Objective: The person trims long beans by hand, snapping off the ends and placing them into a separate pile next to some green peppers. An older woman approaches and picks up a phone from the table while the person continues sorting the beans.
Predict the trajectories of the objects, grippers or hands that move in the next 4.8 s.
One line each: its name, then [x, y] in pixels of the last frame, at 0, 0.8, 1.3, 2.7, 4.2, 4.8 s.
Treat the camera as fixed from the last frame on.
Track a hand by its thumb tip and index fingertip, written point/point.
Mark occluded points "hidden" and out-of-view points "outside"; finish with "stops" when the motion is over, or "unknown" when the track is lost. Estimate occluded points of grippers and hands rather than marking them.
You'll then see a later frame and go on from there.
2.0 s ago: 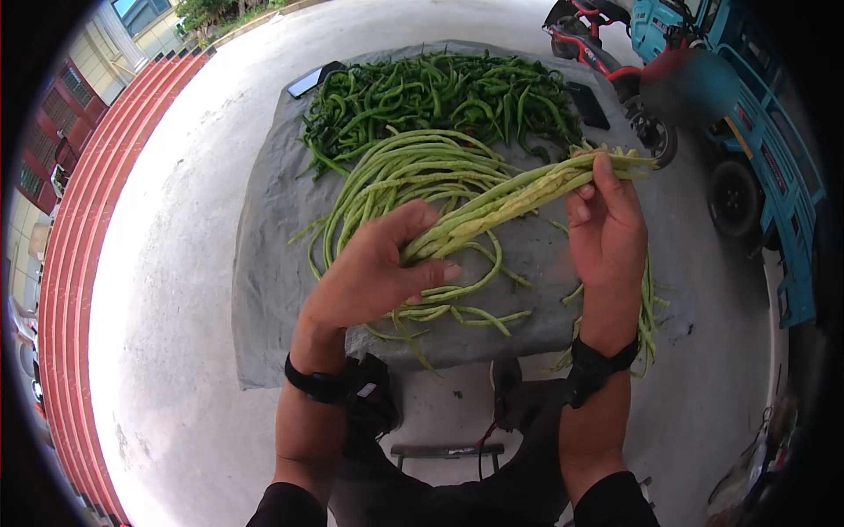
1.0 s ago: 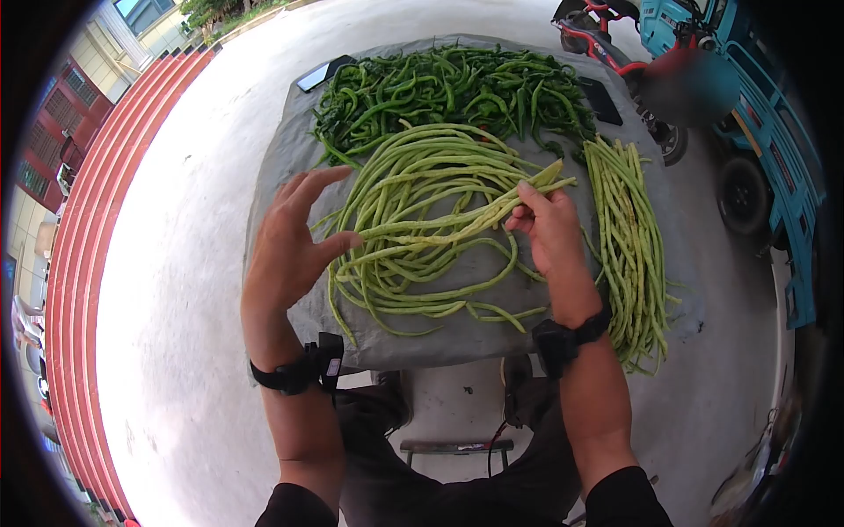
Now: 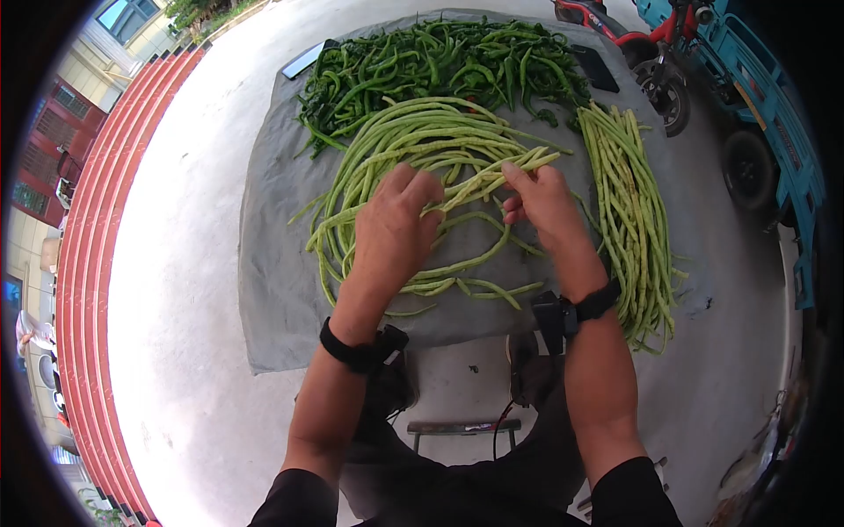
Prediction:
bunch of pale green long beans: [462, 194] [444, 194] [438, 196] [444, 193] [450, 191] [456, 196]
left hand: [435, 219]/[433, 196] [414, 208]/[410, 194] [402, 214]/[400, 188] [399, 215]/[397, 197] [413, 224]/[411, 202] [430, 228]/[408, 192]
right hand: [505, 166]/[504, 177] [514, 167]/[514, 195] [513, 165]/[511, 194] [497, 214]/[501, 222] [504, 163]/[495, 155] [514, 153]/[502, 127]

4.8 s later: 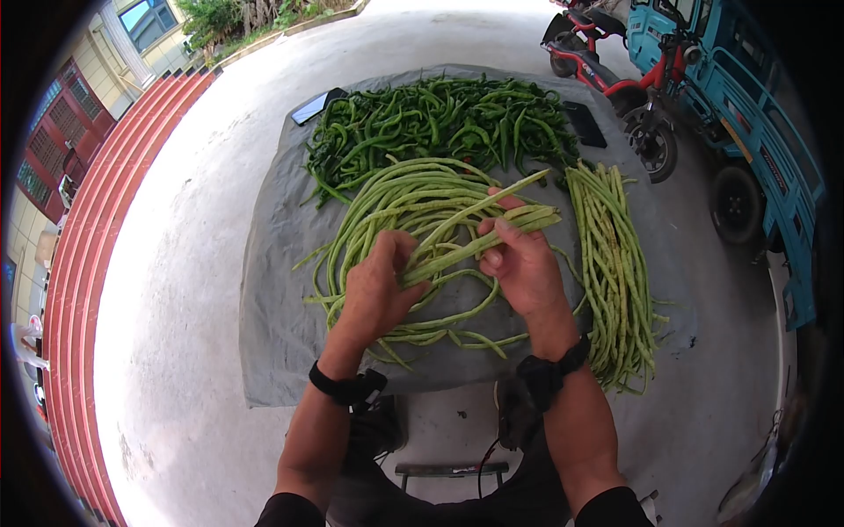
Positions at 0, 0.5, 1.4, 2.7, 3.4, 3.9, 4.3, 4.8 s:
bunch of pale green long beans: [451, 257] [442, 245] [420, 246] [453, 291] [461, 300] [453, 277] [449, 269] [449, 266]
left hand: [426, 285]/[408, 251] [420, 270]/[408, 244] [386, 281]/[372, 263] [386, 257]/[387, 242] [398, 245]/[389, 240] [408, 260]/[399, 252] [411, 273]/[405, 261] [442, 275]/[433, 235]
right hand: [503, 220]/[494, 194] [513, 210]/[505, 205] [528, 203]/[512, 203] [532, 223]/[526, 231] [503, 239]/[493, 246] [504, 223]/[486, 213] [503, 221]/[483, 213] [500, 223]/[483, 228]

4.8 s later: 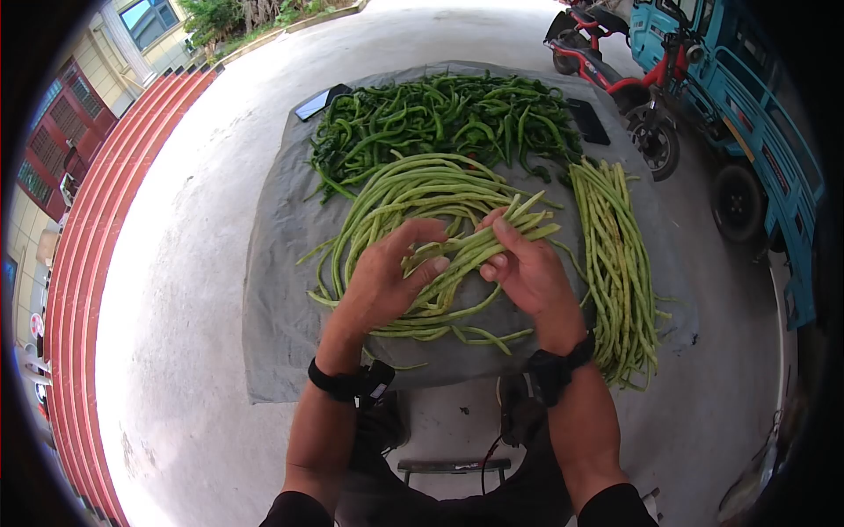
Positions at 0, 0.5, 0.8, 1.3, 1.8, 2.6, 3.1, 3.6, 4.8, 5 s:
bunch of pale green long beans: [455, 261] [459, 265] [461, 264] [451, 278] [449, 281] [439, 273] [427, 273] [436, 269] [465, 250] [459, 247]
left hand: [448, 269]/[439, 229] [461, 287]/[455, 262] [460, 281]/[457, 255] [393, 239]/[391, 207] [386, 237]/[379, 229] [362, 254]/[363, 242] [328, 221]/[326, 209] [338, 277]/[340, 240] [474, 273]/[458, 260] [468, 266]/[456, 261]
right hand: [506, 218]/[489, 222] [501, 223]/[486, 227] [495, 225]/[490, 226] [504, 231]/[500, 235] [506, 235]/[501, 237] [510, 218]/[502, 218] [518, 216]/[508, 216] [515, 217]/[504, 213] [486, 247]/[478, 217] [483, 247]/[469, 216]

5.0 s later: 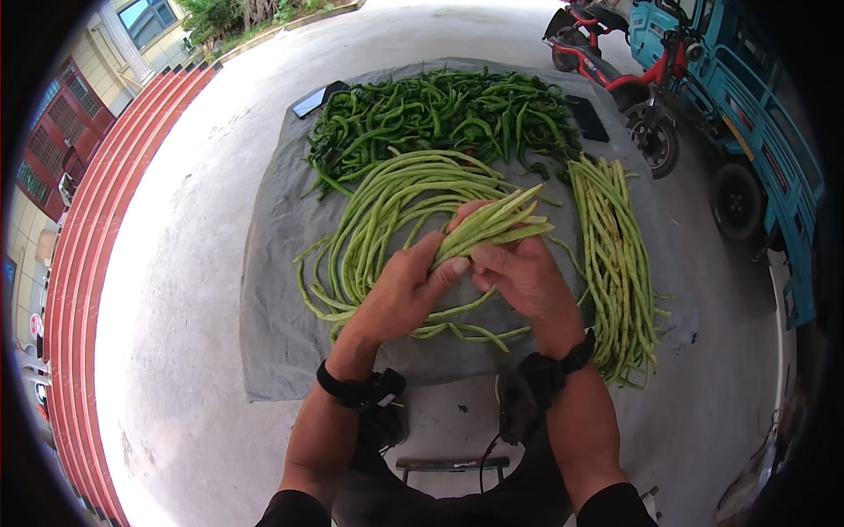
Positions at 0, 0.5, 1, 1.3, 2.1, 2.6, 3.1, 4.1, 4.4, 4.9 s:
bunch of pale green long beans: [456, 244] [455, 240] [452, 235] [459, 245] [444, 235] [379, 194] [748, 275] [599, 256] [595, 253] hidden
left hand: [465, 263]/[453, 258] [463, 259]/[443, 258] [455, 256]/[433, 251] [453, 271]/[439, 257] [419, 274]/[412, 239] [365, 281]/[366, 257] [422, 325]/[431, 267] [421, 278]/[425, 259] [406, 263]/[411, 246] [345, 231]/[346, 224]
right hand: [480, 244]/[466, 212] [482, 230]/[461, 218] [468, 231]/[453, 226] [469, 226]/[468, 237] [509, 194]/[495, 190] [512, 38]/[479, 40] unknown

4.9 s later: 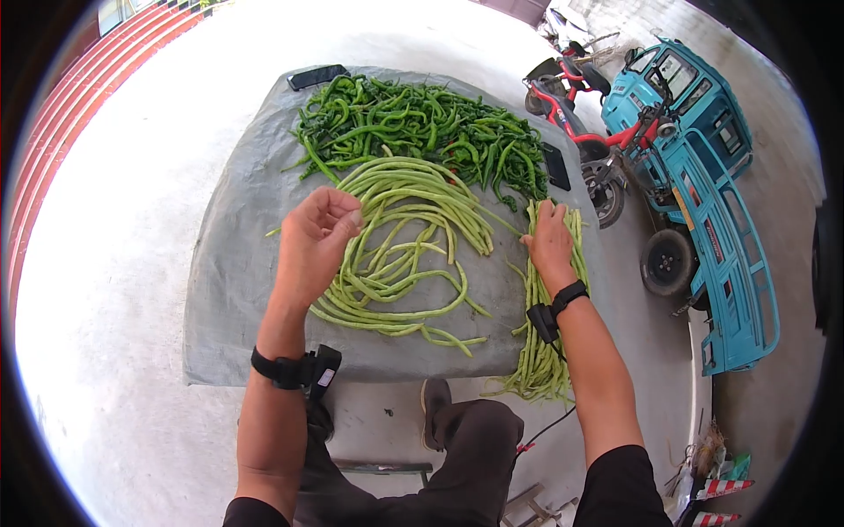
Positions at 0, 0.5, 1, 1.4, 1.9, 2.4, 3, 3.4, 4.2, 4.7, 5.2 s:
single green long bean: [455, 188] [432, 170] [452, 150] [582, 354] [441, 434] [452, 391] [466, 330] [475, 285] [598, 284] [593, 292] [582, 293]
left hand: [356, 217]/[356, 210] [273, 184]/[274, 182] [277, 185]/[278, 180] [422, 264]/[450, 223] [414, 261]/[423, 249] [471, 301]/[467, 293] [471, 321]/[467, 306] [367, 218]/[369, 205] [397, 242]/[412, 223] [400, 236]/[402, 218] [390, 237]/[384, 227]
right hand: [528, 241]/[544, 211] [506, 214]/[508, 210] [623, 150]/[623, 139] [734, 248]/[724, 221] [590, 243]/[571, 204] [537, 245]/[533, 215] [568, 221]/[554, 209] [572, 224]/[563, 204] [567, 230]/[558, 219] [560, 234]/[550, 225] [549, 238]/[540, 230]

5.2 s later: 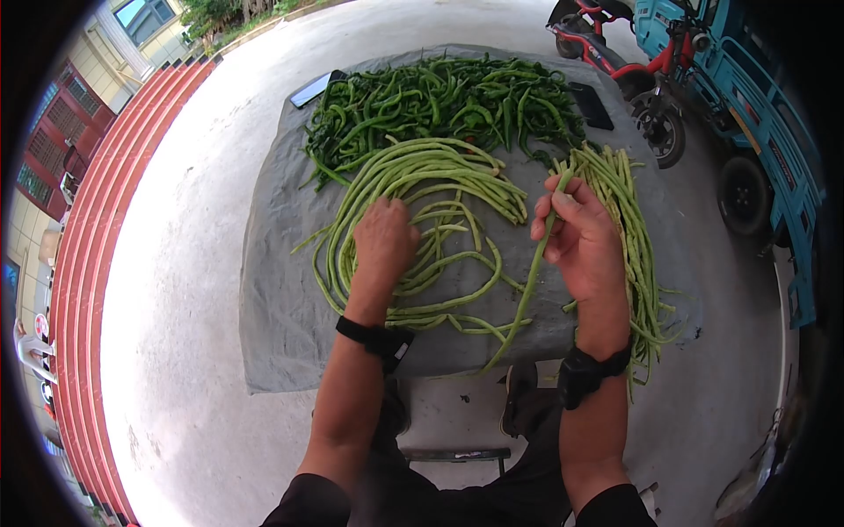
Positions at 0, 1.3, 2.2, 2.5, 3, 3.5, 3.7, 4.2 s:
single green long bean: [529, 287] [459, 282] [458, 292] [463, 293] [464, 294] [452, 296] [444, 296] [442, 302]
left hand: [406, 227]/[399, 219] [424, 251]/[419, 243] [441, 239]/[448, 238] [447, 247]/[454, 244] [442, 251]/[452, 241] [464, 244]/[463, 230] stops
right hand: [562, 193]/[552, 185] [508, 209]/[489, 191] [503, 207]/[491, 196] [511, 211]/[499, 200] [514, 207]/[497, 198] [508, 203]/[492, 197] [501, 205]/[481, 195] [507, 202]/[492, 203]

